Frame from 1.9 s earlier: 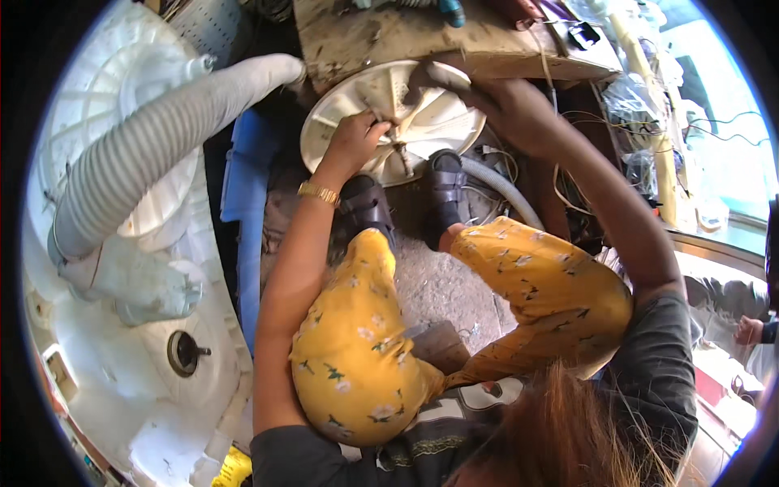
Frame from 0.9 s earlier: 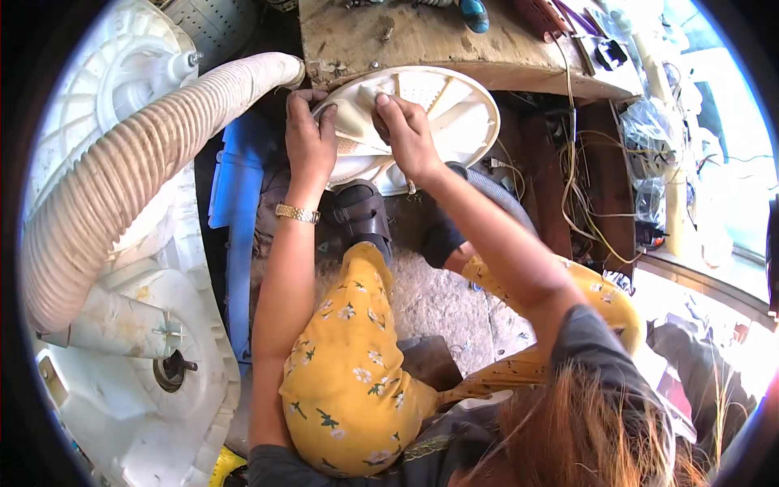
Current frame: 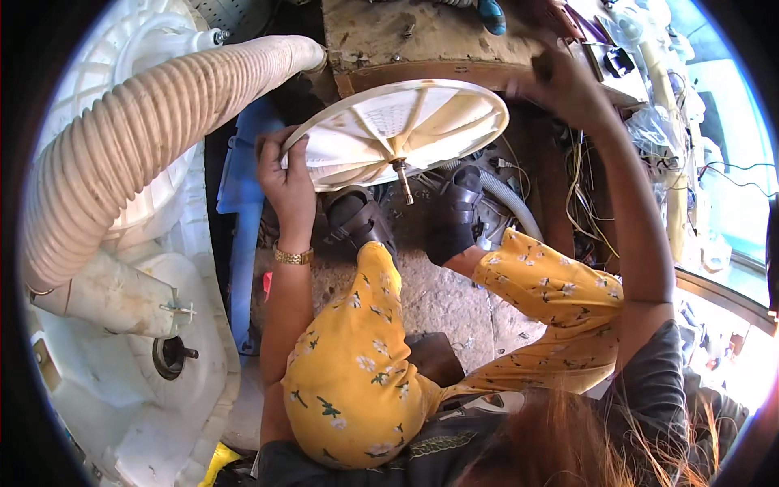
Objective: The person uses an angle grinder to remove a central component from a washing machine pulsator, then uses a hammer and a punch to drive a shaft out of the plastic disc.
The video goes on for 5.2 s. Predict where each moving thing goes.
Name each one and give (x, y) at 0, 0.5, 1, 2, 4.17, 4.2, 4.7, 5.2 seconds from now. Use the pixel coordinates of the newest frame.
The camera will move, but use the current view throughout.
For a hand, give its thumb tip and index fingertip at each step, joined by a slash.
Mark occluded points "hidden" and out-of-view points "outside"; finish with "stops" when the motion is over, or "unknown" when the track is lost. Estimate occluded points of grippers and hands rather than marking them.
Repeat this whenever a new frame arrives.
white plastic pulsator disc with shaft: (394, 135) (404, 133) (409, 120) (396, 120) stops
claw hammer: hidden hidden hidden hidden (575, 99) (575, 100) (540, 108) (530, 106)
thin metal punch: hidden hidden (479, 132) (403, 121) (414, 123) (412, 122) (412, 113) (404, 116)
left hand: (305, 137)/(302, 135) (311, 154)/(310, 144) (409, 153)/(409, 131) (413, 137)/(405, 126) (416, 136)/(409, 128) (416, 136)/(409, 129) (410, 125)/(405, 123) (412, 128)/(405, 125)
right hand: (509, 83)/(514, 35) (477, 110)/(477, 97) (489, 121)/(488, 118) (491, 259)/(498, 258) (569, 97)/(557, 103) (573, 97)/(558, 104) (538, 113)/(533, 114) (529, 111)/(524, 116)

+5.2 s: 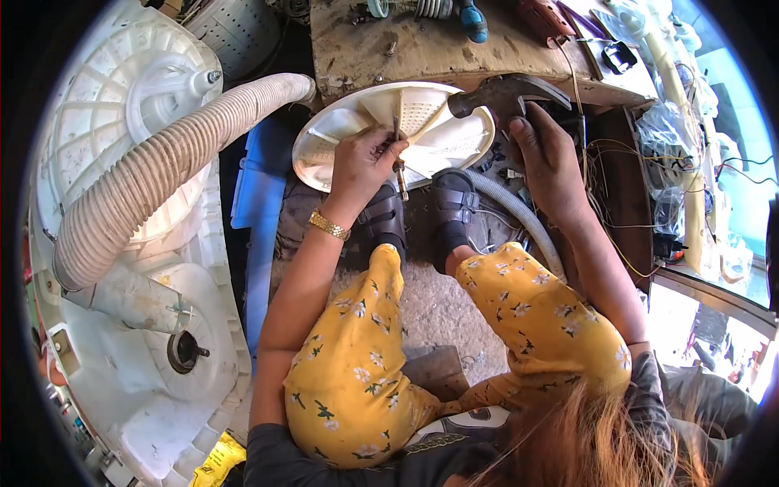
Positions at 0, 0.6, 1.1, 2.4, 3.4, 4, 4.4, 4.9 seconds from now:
white plastic pulsator disc with shaft: (394, 136) (394, 136) (394, 136) (394, 136) (408, 133) (385, 138) (373, 143) (384, 143)
claw hammer: (514, 114) (583, 12) (464, 106) (564, 28) hidden hidden hidden hidden
thin metal punch: (397, 134) (402, 138) (403, 143) (407, 133) (418, 130) (402, 143) (416, 168) (409, 145)
left hand: (405, 146)/(399, 143) (412, 149)/(405, 144) (413, 151)/(405, 146) (415, 145)/(406, 142) (369, 115)/(371, 106) (356, 113)/(350, 89) (344, 114)/(344, 92) (372, 147)/(381, 129)
right hand: (511, 121)/(510, 126) (568, 15)/(542, 13) (471, 121)/(476, 115) (532, 33)/(525, 34) (526, 224)/(529, 220) (432, 136)/(427, 130) (443, 184)/(445, 181) (434, 132)/(434, 131)

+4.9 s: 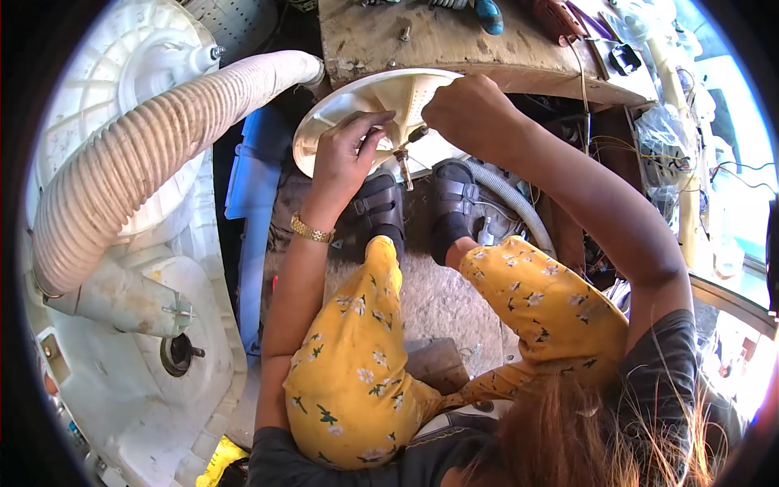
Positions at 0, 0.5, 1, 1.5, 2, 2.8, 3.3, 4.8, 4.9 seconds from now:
white plastic pulsator disc with shaft: (392, 127) (392, 127) (392, 127) (392, 127) (392, 127) (392, 127) (392, 127) (421, 123) (424, 132)
claw hammer: hidden hidden hidden (522, 206) (451, 57) outside (407, 88) (457, 63) (410, 82)
thin metal punch: (419, 134) (412, 127) (405, 121) (413, 120) (398, 130) (391, 124) (383, 127) (296, 162) (308, 156)
left hand: (381, 135)/(390, 117) (414, 140)/(407, 127) (415, 138)/(412, 128) (418, 142)/(414, 135) (407, 143)/(400, 139) (409, 135)/(394, 133) (404, 139)/(390, 138) (319, 149)/(302, 143) (329, 144)/(316, 141)
right hand: (445, 122)/(444, 121) (418, 129)/(410, 125) (502, 252)/(505, 245) (528, 220)/(535, 222) (456, 80)/(452, 64) (438, 18)/(445, 8) (408, 98)/(416, 88) (455, 85)/(455, 70) (433, 94)/(432, 90)

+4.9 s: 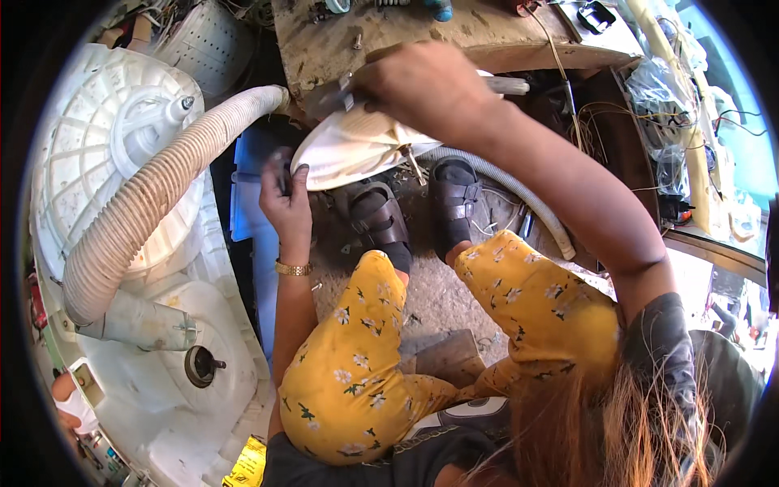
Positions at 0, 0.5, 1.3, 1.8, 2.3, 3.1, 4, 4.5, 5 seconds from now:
white plastic pulsator disc with shaft: (387, 134) (363, 129) (366, 128) (362, 129) (362, 129) (362, 129) (373, 122) (364, 140) (364, 140)
claw hammer: (355, 90) (452, 65) (487, 66) (470, 72) outside (419, 6) (486, 74) (511, 122) (549, 181)
thin metal punch: (286, 178) (268, 181) (344, 144) (355, 143) (364, 138) (366, 138) (327, 158) (296, 182) (219, 442)
left hand: (302, 163)/(291, 162) (279, 172)/(274, 168) (358, 148)/(359, 138) (365, 144)/(363, 140) (378, 140)/(372, 141) (377, 139)/(374, 137) (343, 150)/(345, 143) (307, 187)/(312, 178) (221, 429)/(219, 415)
right hand: (381, 97)/(381, 92) (422, 85)/(430, 70) (456, 85)/(455, 75) (456, 90)/(458, 88) (369, 76)/(389, 58) (388, 53)/(409, 34) (452, 82)/(458, 64) (489, 129)/(488, 115) (539, 278)/(543, 271)

